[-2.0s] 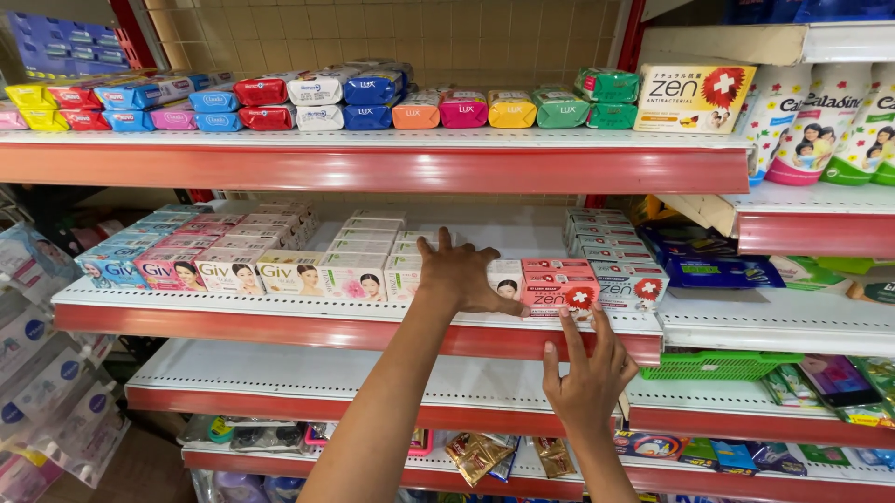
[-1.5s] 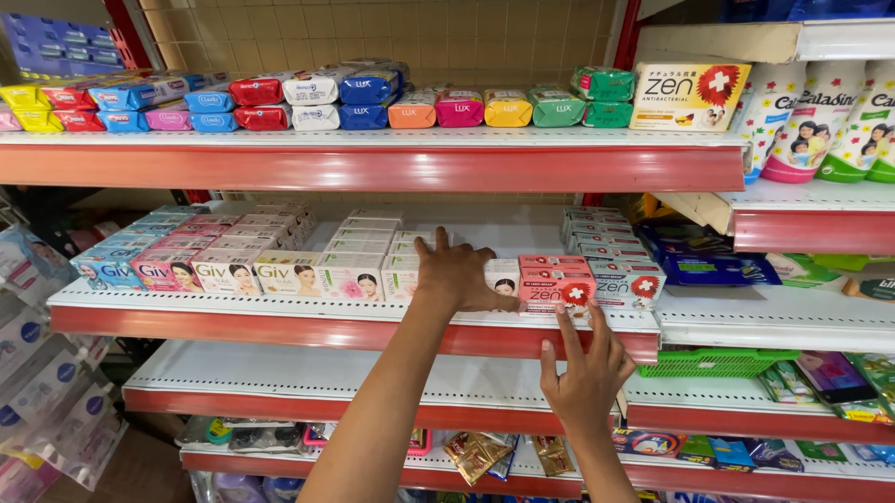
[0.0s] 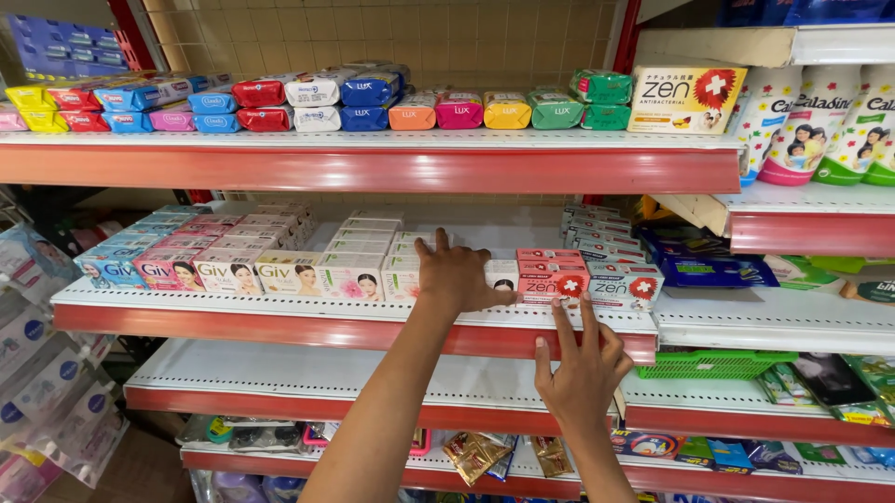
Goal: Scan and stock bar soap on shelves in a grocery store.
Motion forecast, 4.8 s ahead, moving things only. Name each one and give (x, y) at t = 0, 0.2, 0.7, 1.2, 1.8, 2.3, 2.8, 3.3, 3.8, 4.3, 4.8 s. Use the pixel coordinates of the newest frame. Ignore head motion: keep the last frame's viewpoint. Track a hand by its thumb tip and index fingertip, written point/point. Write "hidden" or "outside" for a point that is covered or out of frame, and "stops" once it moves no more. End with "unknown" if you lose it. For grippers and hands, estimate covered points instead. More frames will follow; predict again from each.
pink Zen soap box: (554, 285) (555, 285) (591, 280) stops
left hand: (517, 305)/(483, 256) (515, 303)/(482, 257) (537, 289)/(510, 229) (572, 291)/(568, 253) (581, 289)/(576, 249) (593, 297)/(583, 252) (598, 295)/(579, 252) (601, 295)/(581, 248) (597, 297)/(586, 245) (600, 303)/(583, 243) (600, 301)/(592, 245)
right hand: (541, 343)/(557, 303) (541, 343)/(557, 303) (610, 275)/(609, 246) (601, 263)/(601, 250) (593, 276)/(603, 249) (593, 267)/(609, 243) (594, 243)/(598, 235) (596, 244)/(603, 236) (661, 234)/(659, 233) (666, 251)/(644, 249) (669, 247)/(647, 252)

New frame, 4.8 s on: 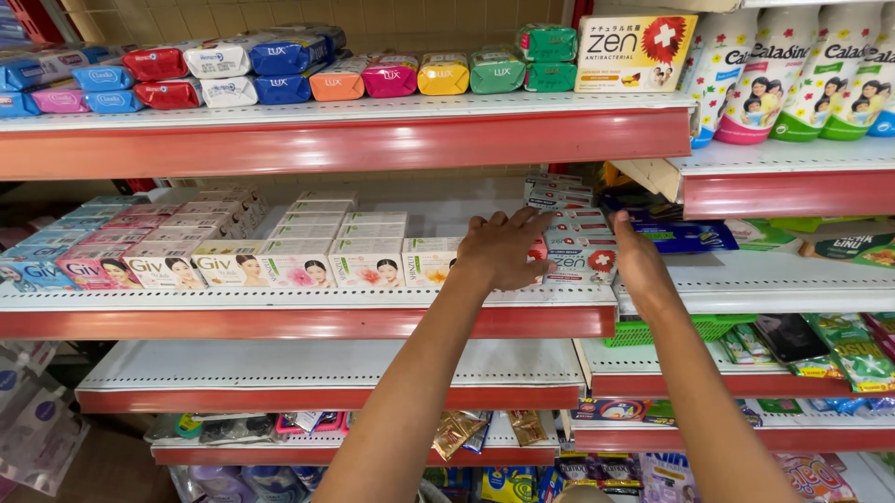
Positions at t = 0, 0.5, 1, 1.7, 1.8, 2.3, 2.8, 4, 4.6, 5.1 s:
left hand: (554, 274)/(545, 216) (552, 273)/(547, 219) (555, 278)/(532, 226) (556, 275)/(530, 227) (555, 276)/(530, 227) (555, 274)/(530, 220) stops
right hand: (620, 214)/(601, 221) (556, 204)/(542, 196) (559, 210)/(543, 204) (556, 193)/(543, 182) (554, 195)/(541, 186) (553, 199)/(541, 188) (524, 201)/(538, 180) (532, 164)/(533, 144) (524, 197)/(536, 167) (527, 204)/(540, 161)

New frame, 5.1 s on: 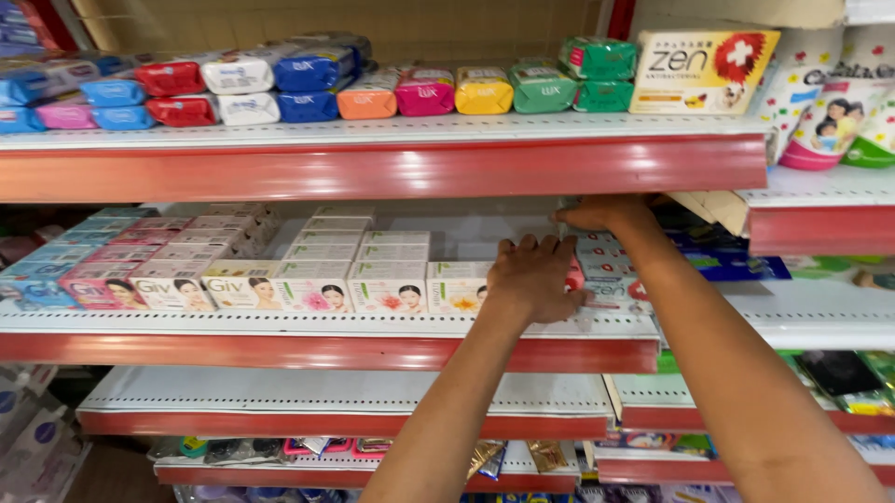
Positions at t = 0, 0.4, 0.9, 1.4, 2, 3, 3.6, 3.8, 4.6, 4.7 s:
left hand: (584, 303)/(564, 240) (584, 304)/(562, 244) (584, 302)/(562, 244) (583, 305)/(563, 242) (514, 346)/(503, 294) outside outside outside outside outside
right hand: (551, 222)/(564, 177) (550, 227)/(567, 189) (552, 224)/(569, 186) (546, 204)/(561, 170) (551, 440)/(554, 412) outside outside outside outside/(448, 476) outside

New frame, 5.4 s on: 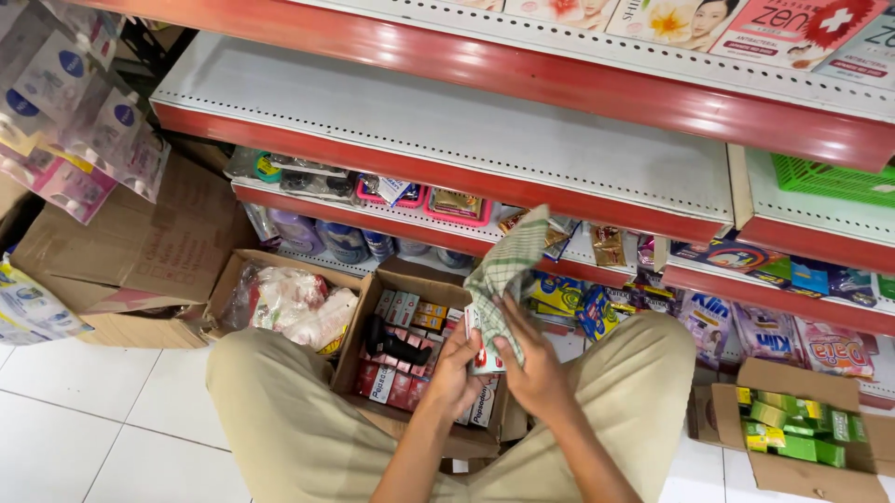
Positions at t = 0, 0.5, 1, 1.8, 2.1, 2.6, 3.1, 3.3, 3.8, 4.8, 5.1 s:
light blue Zen soap box: (484, 345) (487, 339) (485, 350) (491, 351) (485, 349) (473, 343) (433, 307) (431, 303) (402, 295) (372, 262) (375, 270)
green checked cloth: (503, 277) (545, 316) (531, 348) (572, 354) (497, 304) (570, 268) (529, 354) (550, 331) (516, 322) (518, 331) (518, 331)
black barcode scanner: (393, 344) (393, 344) (393, 344) (393, 344) (393, 344) (393, 344) hidden hidden hidden (414, 354) (450, 323)
left hand: (477, 333)/(484, 305) (458, 327)/(464, 305) (466, 336)/(473, 316) (502, 372)/(478, 313) (508, 367)/(485, 320) (447, 319)/(469, 319) (417, 286)/(424, 294) (409, 289)/(414, 296) (379, 292)/(406, 292) (337, 272)/(364, 251) (345, 280)/(369, 256)
right hand: (505, 339)/(505, 306) (558, 331)/(550, 311) (578, 342)/(556, 336) (632, 327)/(607, 321) (511, 351)/(505, 330) (504, 355)/(513, 306) (548, 319)/(541, 279) (550, 309)/(541, 268) (496, 379)/(507, 360) (407, 368)/(410, 343) (444, 358)/(453, 339)

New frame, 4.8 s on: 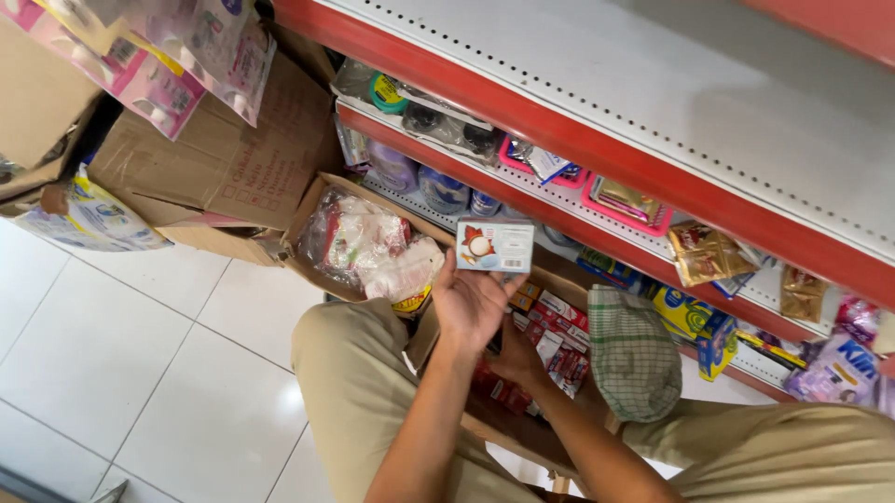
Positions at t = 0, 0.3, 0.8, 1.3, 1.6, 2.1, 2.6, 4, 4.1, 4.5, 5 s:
light blue Zen soap box: (494, 246) (491, 252) (510, 261) (513, 259) (495, 253) (448, 252) (494, 277) outside outside outside outside
black barcode scanner: (494, 340) (556, 327) (581, 355) (572, 350) (582, 340) (526, 338) (480, 336) hidden hidden hidden hidden
left hand: (450, 250)/(484, 228) (455, 260)/(486, 234) (476, 270)/(507, 243) (478, 267)/(507, 241) (459, 266)/(490, 234) (402, 267)/(447, 228) (480, 285)/(481, 238) unknown
right hand: (486, 355)/(492, 328) (544, 366)/(555, 344) (558, 394)/(563, 381) (552, 388)/(558, 378) (559, 379)/(565, 367) (477, 332)/(480, 301) (506, 305)/(489, 286) unknown

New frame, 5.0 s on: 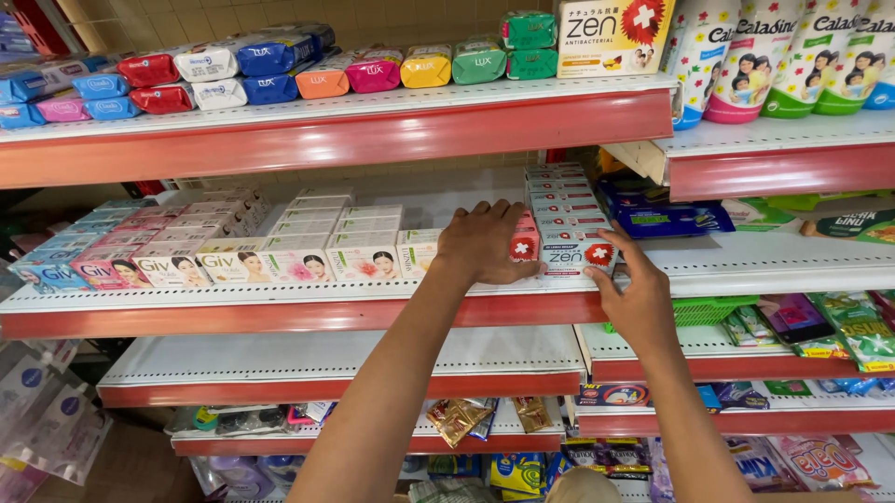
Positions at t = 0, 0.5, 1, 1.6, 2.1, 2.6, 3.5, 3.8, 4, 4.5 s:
left hand: (540, 276)/(520, 209) (538, 273)/(518, 212) (536, 268)/(520, 208) (537, 268)/(525, 207) (537, 189)/(522, 164) (540, 206)/(532, 189) (543, 208)/(534, 189) (547, 204)/(530, 177) (544, 207)/(529, 182) (542, 197)/(530, 189)
right hand: (586, 269)/(601, 230) (587, 266)/(618, 215) (585, 263)/(614, 215) (586, 259)/(611, 214) (635, 200)/(605, 200) (623, 202)/(595, 202) (636, 176)/(582, 192) (645, 164)/(586, 177) (634, 161)/(583, 180) (626, 157)/(593, 170)

